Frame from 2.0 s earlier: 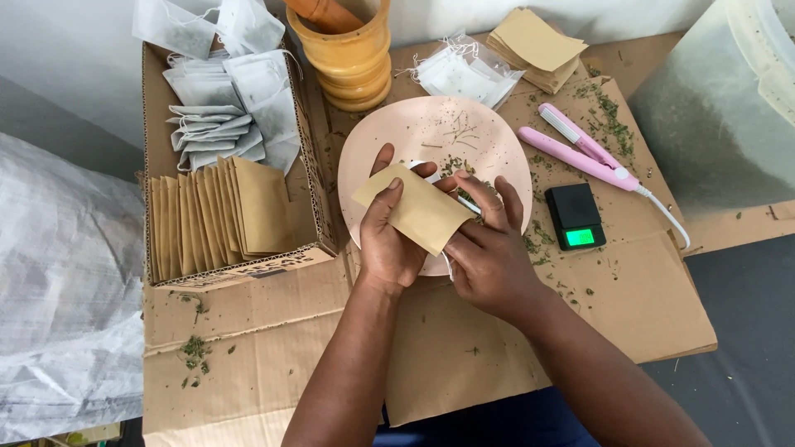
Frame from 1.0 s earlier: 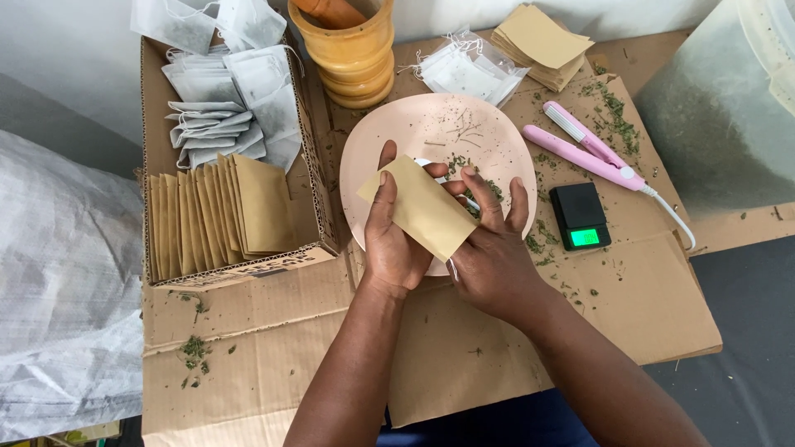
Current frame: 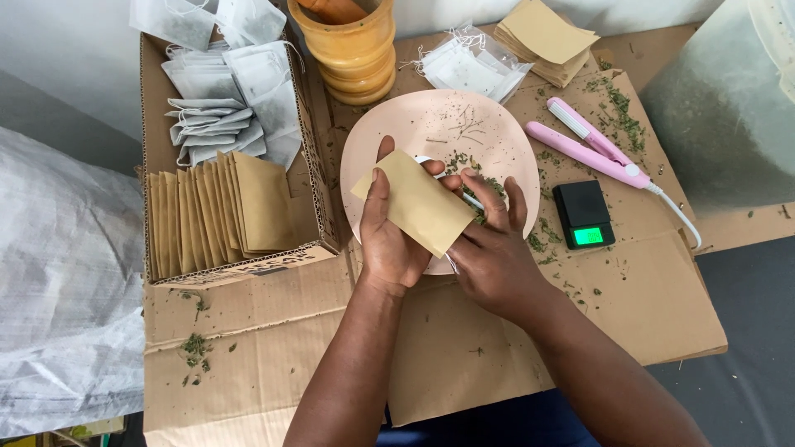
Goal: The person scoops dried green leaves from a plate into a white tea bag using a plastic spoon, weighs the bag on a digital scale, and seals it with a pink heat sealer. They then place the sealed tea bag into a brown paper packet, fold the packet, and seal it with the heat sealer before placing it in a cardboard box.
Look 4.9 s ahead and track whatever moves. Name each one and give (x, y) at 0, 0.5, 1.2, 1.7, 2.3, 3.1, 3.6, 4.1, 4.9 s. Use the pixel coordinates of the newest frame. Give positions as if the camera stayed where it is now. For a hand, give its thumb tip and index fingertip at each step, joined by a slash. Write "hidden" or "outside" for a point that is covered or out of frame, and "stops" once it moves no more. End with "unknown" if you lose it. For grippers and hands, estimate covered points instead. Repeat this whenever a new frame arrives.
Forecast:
brown paper packet: (416, 202) (420, 205) (420, 203) (409, 200) (417, 202) (443, 211) (424, 203) (424, 202) (453, 217)
left hand: (377, 170)/(402, 139) (377, 172)/(408, 143) (375, 172)/(393, 142) (357, 170)/(379, 141) (369, 174)/(388, 145) (401, 179)/(418, 153) (373, 176)/(392, 148) (374, 178)/(392, 149) (413, 188)/(428, 165)
right hand: (450, 243)/(435, 231) (450, 245)/(433, 230) (445, 245)/(436, 240) (450, 265)/(450, 238) (453, 226)/(463, 225) (455, 215)/(486, 209) (482, 227)/(495, 224) (456, 243)/(463, 239) (464, 215)/(497, 207)

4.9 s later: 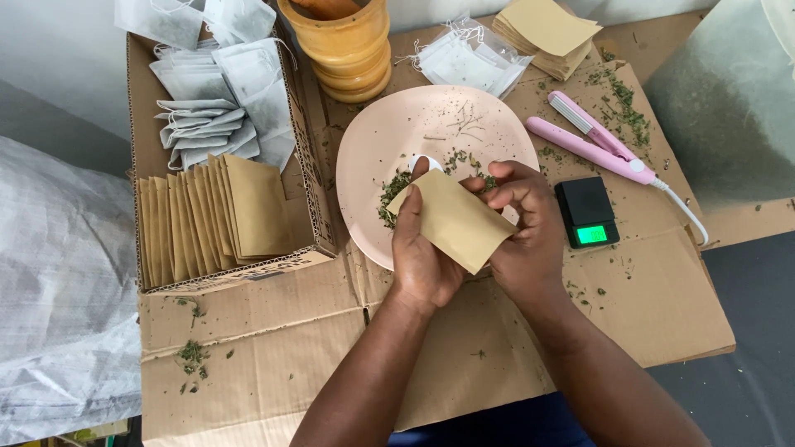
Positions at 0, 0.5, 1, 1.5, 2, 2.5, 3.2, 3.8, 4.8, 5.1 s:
brown paper packet: (453, 220) (428, 208) (423, 205) (433, 210) (447, 216) (425, 207) (430, 209) (438, 206) (495, 190) (482, 219)
left hand: (412, 190)/(427, 165) (377, 184)/(396, 155) (372, 182)/(391, 152) (388, 185)/(404, 155) (398, 188)/(416, 160) (374, 183)/(393, 154) (382, 184)/(399, 154) (395, 180)/(405, 148) (474, 225)/(455, 171) (471, 214)/(464, 185)
right hand: (465, 219)/(500, 210) (478, 231)/(484, 224) (455, 249)/(455, 242) (465, 226)/(489, 223) (468, 228)/(491, 205) (462, 252)/(457, 237) (446, 255)/(454, 244) (469, 232)/(469, 237) (544, 181)/(589, 151) (508, 197)/(548, 156)

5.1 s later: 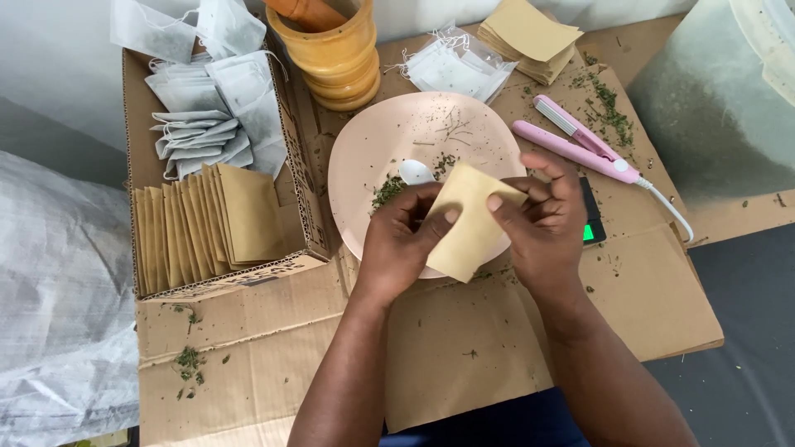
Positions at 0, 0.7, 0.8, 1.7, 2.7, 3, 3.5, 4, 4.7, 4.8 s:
brown paper packet: (470, 221) (459, 232) (458, 233) (443, 225) (431, 223) (428, 222) (434, 225) stops
pink heat sealer: (579, 143) (579, 143) (579, 143) (579, 143) (570, 104) (471, 175) (467, 191) stops
left hand: (458, 216)/(452, 188) (446, 207)/(448, 211) (439, 204)/(445, 212) (423, 203)/(425, 209) (414, 199)/(412, 215) (413, 200)/(412, 212) (422, 199)/(423, 202) stops
right hand: (494, 199)/(532, 158) (477, 205)/(504, 165) (480, 204)/(505, 168) (562, 158)/(580, 134) (585, 152)/(586, 90) (478, 203)/(474, 150) (473, 208)/(469, 174) (478, 204)/(474, 175) stops

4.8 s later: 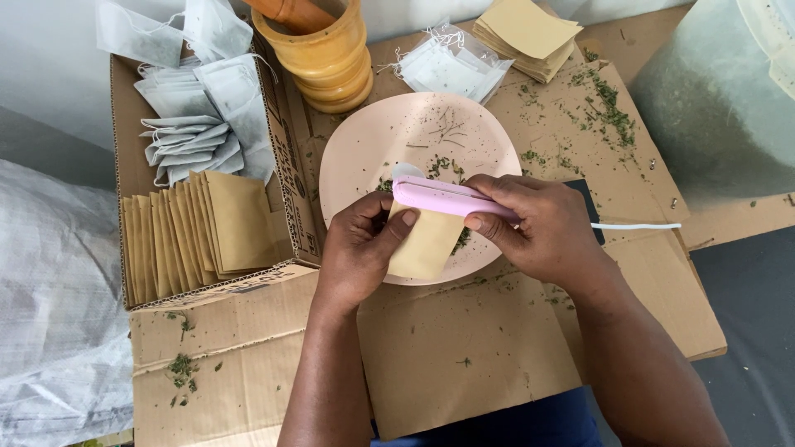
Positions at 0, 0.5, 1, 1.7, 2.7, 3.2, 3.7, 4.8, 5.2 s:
brown paper packet: (425, 233) (425, 233) (427, 221) (391, 207) stops
left hand: (412, 210)/(414, 212) (414, 211)/(418, 211) (419, 216)/(413, 202) stops

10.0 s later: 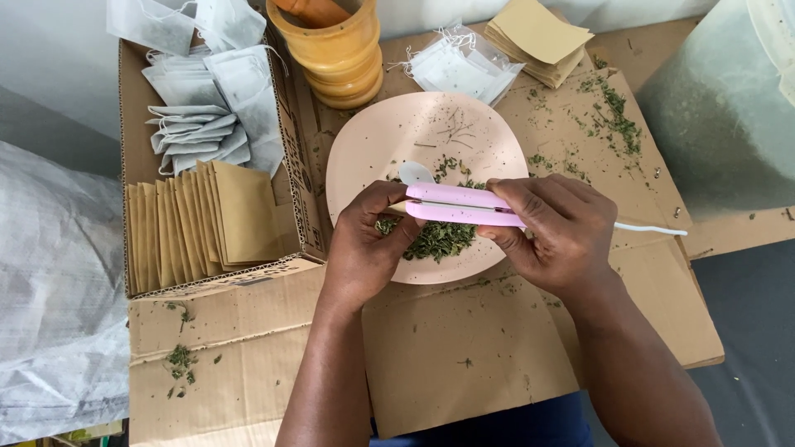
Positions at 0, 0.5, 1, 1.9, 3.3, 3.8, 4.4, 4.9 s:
brown paper packet: (401, 207) (402, 207) (401, 208) (401, 208) (421, 191) (428, 187) (432, 213) (463, 213)
pink heat sealer: (470, 206) (470, 206) (470, 207) (470, 207) (591, 146) (593, 154) stops
left hand: (423, 212)/(420, 198) (421, 212)/(420, 198) (423, 214)/(422, 199) (423, 213)/(422, 198) (416, 208)/(416, 192) (439, 197)/(422, 185) (394, 188)/(385, 178) (416, 216)/(421, 178)
right hand: (479, 220)/(486, 183) (480, 218)/(486, 185) (479, 220)/(487, 185) (479, 220)/(487, 186) (586, 155)/(610, 129) (493, 191)/(482, 158) (476, 212)/(468, 185) (498, 192)/(508, 148)

